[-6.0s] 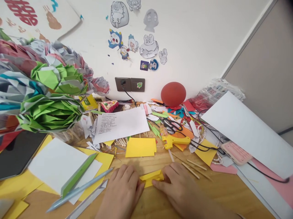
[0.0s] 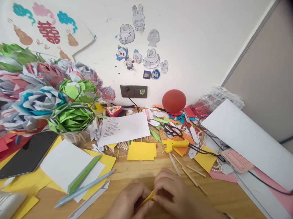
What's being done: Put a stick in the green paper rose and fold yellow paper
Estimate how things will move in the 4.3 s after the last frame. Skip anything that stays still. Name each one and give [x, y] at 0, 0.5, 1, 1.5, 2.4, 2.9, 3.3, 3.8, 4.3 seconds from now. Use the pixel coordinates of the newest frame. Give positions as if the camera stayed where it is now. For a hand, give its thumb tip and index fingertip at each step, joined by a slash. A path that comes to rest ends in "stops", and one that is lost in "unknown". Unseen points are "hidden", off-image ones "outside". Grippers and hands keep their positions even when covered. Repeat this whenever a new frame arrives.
folded yellow paper strip: [148, 197] [153, 193] [152, 192] [147, 184] [148, 183] [150, 186] [153, 187] [156, 173] [152, 173]
left hand: [150, 197]/[147, 209] [149, 193]/[147, 208] [146, 194]/[144, 206] [144, 186]/[139, 194] [142, 184]/[135, 197] [146, 187]/[141, 197] [150, 189]/[143, 198] [151, 175]/[144, 182] [146, 175]/[140, 179]
right hand: [153, 196]/[157, 200] [154, 192]/[157, 192] [153, 190]/[156, 197] [162, 181]/[159, 185] [162, 181]/[160, 185] [155, 184]/[151, 185] unknown

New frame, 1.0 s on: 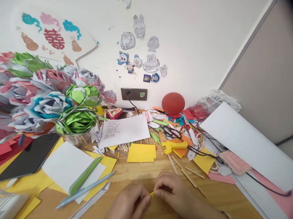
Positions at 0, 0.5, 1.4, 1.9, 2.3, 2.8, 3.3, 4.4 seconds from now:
folded yellow paper strip: [152, 194] [147, 186] [148, 184] [150, 188] [153, 189] [155, 174] [152, 175] [118, 161]
left hand: [146, 196]/[144, 208] [144, 188]/[139, 196] [142, 186]/[135, 199] [146, 189]/[141, 199] [150, 191]/[143, 199] [151, 177]/[144, 183] [146, 177]/[140, 180] [106, 163]/[103, 175]
right hand: [153, 192]/[156, 198] [161, 183]/[159, 187] [161, 182]/[160, 187] [155, 186]/[151, 187] unknown

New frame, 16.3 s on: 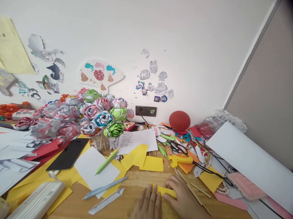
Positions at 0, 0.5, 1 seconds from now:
right hand: [168, 195]/[165, 192] [168, 195]/[165, 192] [174, 198]/[168, 191]

